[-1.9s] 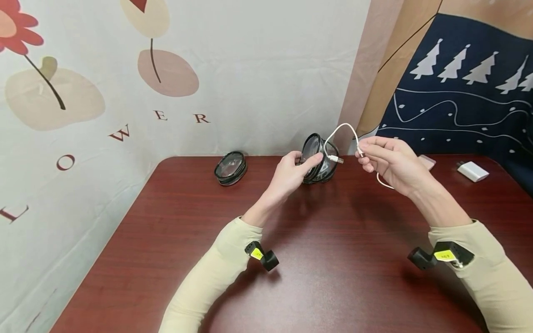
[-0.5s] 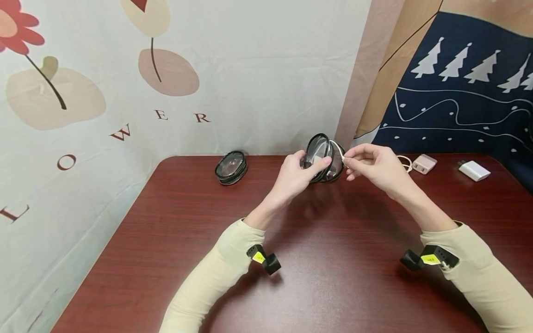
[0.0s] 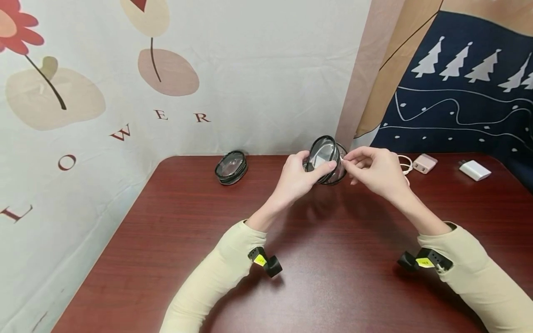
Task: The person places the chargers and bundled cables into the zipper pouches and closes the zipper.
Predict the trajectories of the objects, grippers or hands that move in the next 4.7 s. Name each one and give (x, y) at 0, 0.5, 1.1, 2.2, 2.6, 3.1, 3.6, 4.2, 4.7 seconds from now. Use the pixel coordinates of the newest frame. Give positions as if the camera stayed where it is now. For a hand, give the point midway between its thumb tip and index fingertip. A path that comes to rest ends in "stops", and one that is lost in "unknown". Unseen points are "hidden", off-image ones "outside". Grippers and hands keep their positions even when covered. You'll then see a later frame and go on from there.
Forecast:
left hand: (320, 165) (319, 161) (316, 159) (313, 157) stops
right hand: (336, 163) (334, 163) (334, 163) (364, 145) (383, 141) (405, 142) (418, 151) (421, 161) (421, 160)

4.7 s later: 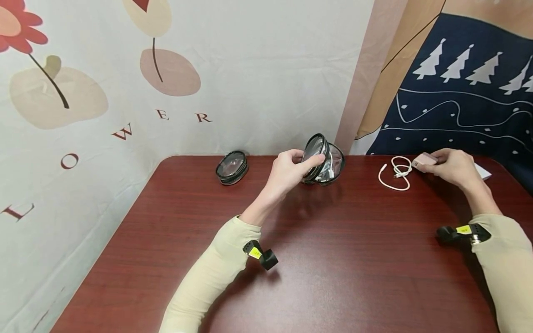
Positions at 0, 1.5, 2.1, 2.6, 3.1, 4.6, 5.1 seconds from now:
clear zipper pouch with black trim: (323, 159) (320, 157) (323, 160) (326, 163) (329, 166) (333, 169) (334, 168)
white bundled cable: (328, 167) (324, 167) (328, 168) (331, 171) hidden (336, 188) (337, 183)
pink charger: (425, 162) (394, 141) (374, 149) (358, 158) (347, 167) (338, 176) (335, 174)
left hand: (311, 159) (305, 154) (310, 159) (313, 162) (316, 164) (322, 168) (318, 165)
right hand: (421, 161) (390, 143) (370, 152) (353, 161) (342, 171) (335, 169) (350, 152)

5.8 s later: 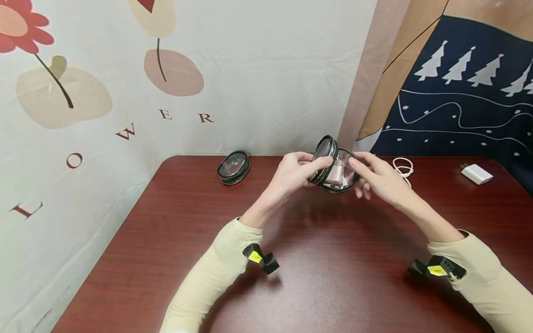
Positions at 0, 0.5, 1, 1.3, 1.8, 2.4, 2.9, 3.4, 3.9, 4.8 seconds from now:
clear zipper pouch with black trim: (335, 166) (335, 170) (335, 171) (335, 172) (334, 172) (336, 175) (329, 163) (316, 144) (322, 147) (325, 148)
white bundled cable: (338, 182) (332, 168) (331, 166) (332, 167) (333, 181) (335, 187) (328, 165) (311, 141) (311, 144) (313, 148)
pink charger: (336, 173) (331, 173) (329, 174) (330, 175) (331, 174) (334, 178) (333, 170) (320, 146) (327, 149) (329, 150)
left hand: (319, 162) (323, 170) (327, 171) (327, 171) (322, 166) (326, 174) (322, 162) (308, 143) (313, 143) (316, 145)
right hand: (341, 160) (341, 162) (337, 164) (335, 167) (336, 166) (335, 163) (343, 155) (333, 169) (325, 179) (332, 175)

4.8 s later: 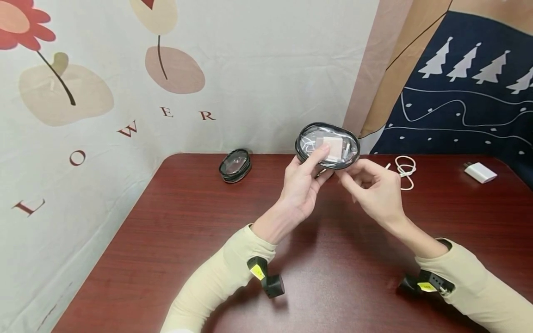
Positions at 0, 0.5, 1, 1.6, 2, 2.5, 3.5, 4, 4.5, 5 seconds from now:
clear zipper pouch with black trim: (327, 146) (325, 146) (324, 149) (324, 146) (333, 150) (337, 155) (351, 196) (352, 218) (350, 235) (350, 216)
white bundled cable: (315, 146) (313, 146) (314, 148) (313, 145) (325, 146) (329, 149) (348, 184) (352, 205) (355, 222) (357, 203)
pink charger: (331, 148) (330, 147) (328, 149) (329, 148) (338, 154) (341, 161) (348, 204) (345, 223) (341, 238) (341, 218)
left hand: (318, 143) (317, 143) (317, 145) (317, 143) (326, 149) (330, 155) (342, 196) (345, 216) (343, 233) (339, 216)
right hand: (334, 173) (339, 167) (339, 169) (356, 154) (365, 149) (368, 150) (364, 159) (351, 173) (344, 194) (354, 180)

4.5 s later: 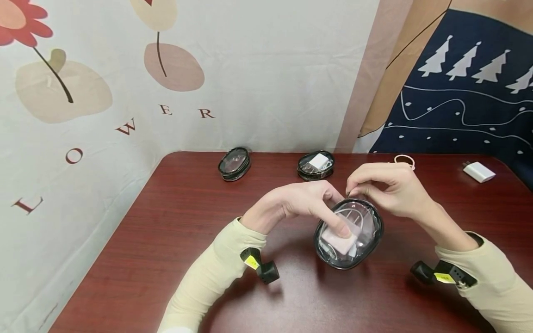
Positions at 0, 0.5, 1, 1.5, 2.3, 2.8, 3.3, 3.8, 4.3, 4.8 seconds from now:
clear zipper pouch with black trim: (349, 234) (349, 214) (341, 209) (341, 219) (330, 174) (310, 155) (297, 153) (283, 156) (279, 163) (276, 165)
white bundled cable: (354, 221) (356, 202) (352, 202) (354, 215) (336, 164) (312, 145) (298, 145) hidden hidden hidden
pink charger: (340, 237) (340, 217) (331, 209) (331, 218) (322, 179) (308, 160) (294, 157) (283, 161) (279, 165) (274, 166)
left hand: (342, 232) (338, 215) (335, 204) (336, 216) (320, 174) (301, 159) (286, 153) (270, 152) (265, 159) (259, 162)
right hand: (343, 193) (353, 179) (354, 179) (349, 188) (355, 163) (361, 161) stops

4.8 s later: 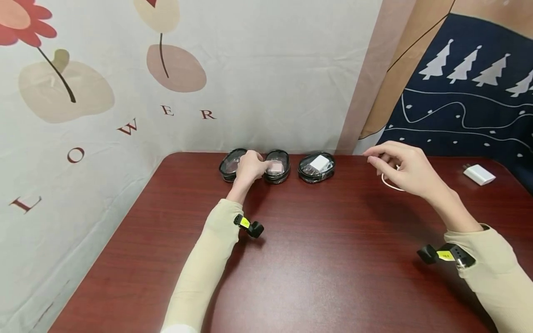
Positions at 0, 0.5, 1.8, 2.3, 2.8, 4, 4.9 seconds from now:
clear zipper pouch with black trim: (232, 165) (232, 165) (236, 164) (237, 164) (238, 162) (251, 153) (276, 152)
white bundled cable: (393, 178) (393, 178) (398, 174) (404, 182) (404, 185) (401, 164) (390, 150)
left hand: (260, 163) (248, 151) (227, 158) (228, 160) (230, 158) (242, 149) (263, 149)
right hand: (362, 160) (375, 156) (393, 179) (395, 185) (396, 190) (394, 169) (388, 155)

